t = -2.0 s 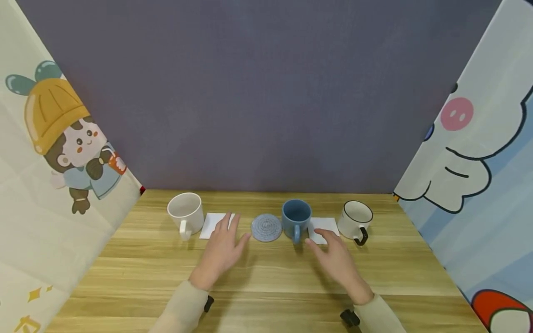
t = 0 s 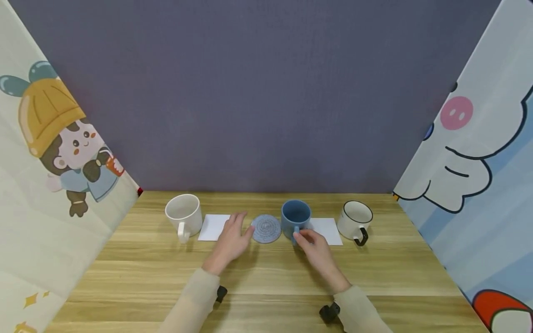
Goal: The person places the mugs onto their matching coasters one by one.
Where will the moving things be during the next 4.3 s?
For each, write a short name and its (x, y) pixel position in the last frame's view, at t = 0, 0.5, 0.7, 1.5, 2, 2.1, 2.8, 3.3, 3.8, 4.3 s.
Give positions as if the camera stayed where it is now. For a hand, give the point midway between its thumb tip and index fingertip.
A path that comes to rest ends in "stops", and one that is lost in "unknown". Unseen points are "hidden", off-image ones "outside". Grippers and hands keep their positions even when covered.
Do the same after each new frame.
left hand: (252, 220) (255, 220) (256, 221) (259, 223) (259, 228) stops

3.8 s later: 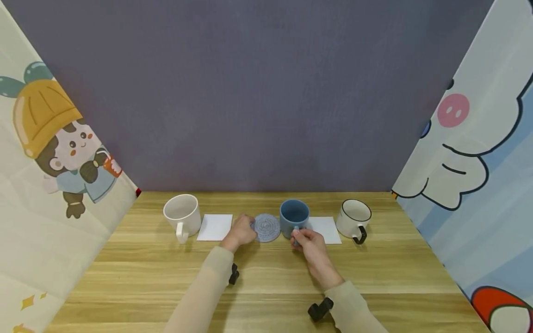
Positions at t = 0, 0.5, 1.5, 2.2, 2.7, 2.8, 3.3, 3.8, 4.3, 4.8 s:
blue mug: (294, 218) (295, 216) (292, 210) (291, 208) (289, 207) (289, 208) (285, 209) (282, 211) (280, 211) (278, 212)
right hand: (295, 235) (295, 234) (294, 228) (292, 223) (289, 222) (289, 222) (286, 222) (283, 223) (280, 223) (278, 224)

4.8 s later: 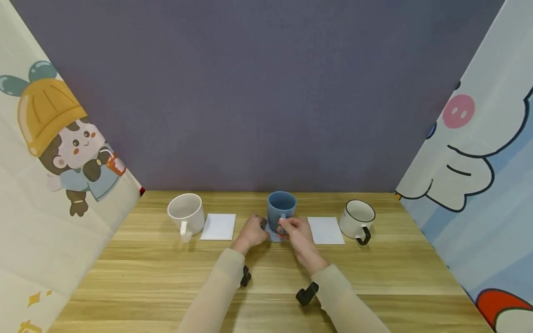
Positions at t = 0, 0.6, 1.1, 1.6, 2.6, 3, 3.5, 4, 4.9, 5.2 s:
right hand: (281, 223) (279, 228) (279, 229) (282, 230) (307, 233) (321, 234) (337, 234) (351, 231) (373, 222) (375, 224)

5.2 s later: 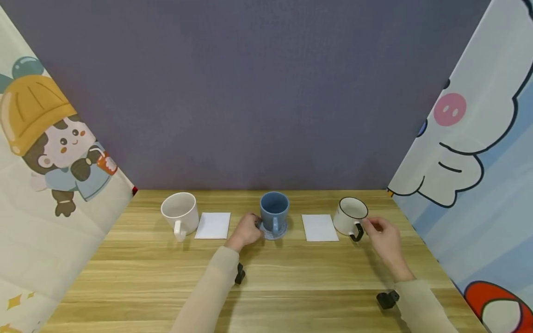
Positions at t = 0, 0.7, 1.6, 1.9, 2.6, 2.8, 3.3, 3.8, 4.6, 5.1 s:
left hand: (263, 231) (264, 232) (263, 234) (261, 234) (263, 221) (262, 218) (275, 205) (290, 195) (314, 200) (319, 202)
right hand: (368, 221) (362, 227) (359, 228) (358, 228) (359, 230) (360, 230) (363, 227) (362, 227) (365, 236) (365, 236)

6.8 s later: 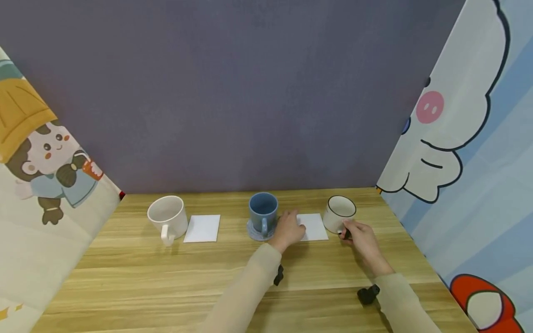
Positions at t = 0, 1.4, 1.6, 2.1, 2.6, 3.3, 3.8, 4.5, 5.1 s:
white mug with black rim and handle: (339, 215) (339, 215) (339, 214) (339, 213) (338, 212) (335, 209) (332, 208) (326, 208) (321, 209)
left hand: (302, 219) (300, 230) (300, 231) (299, 230) (300, 232) (299, 233) (300, 235) (300, 232) (299, 230)
right hand: (347, 228) (346, 227) (347, 226) (346, 222) (347, 220) (344, 219) (340, 221) (334, 221) (328, 221)

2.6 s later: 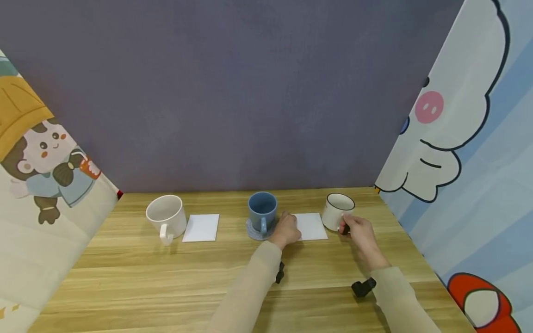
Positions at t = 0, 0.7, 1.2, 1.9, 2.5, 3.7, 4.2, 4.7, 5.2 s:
white mug with black rim and handle: (337, 212) (334, 209) (331, 208) (325, 208) (320, 209) (313, 212) stops
right hand: (347, 219) (343, 219) (339, 220) (333, 220) (327, 220) (320, 225) stops

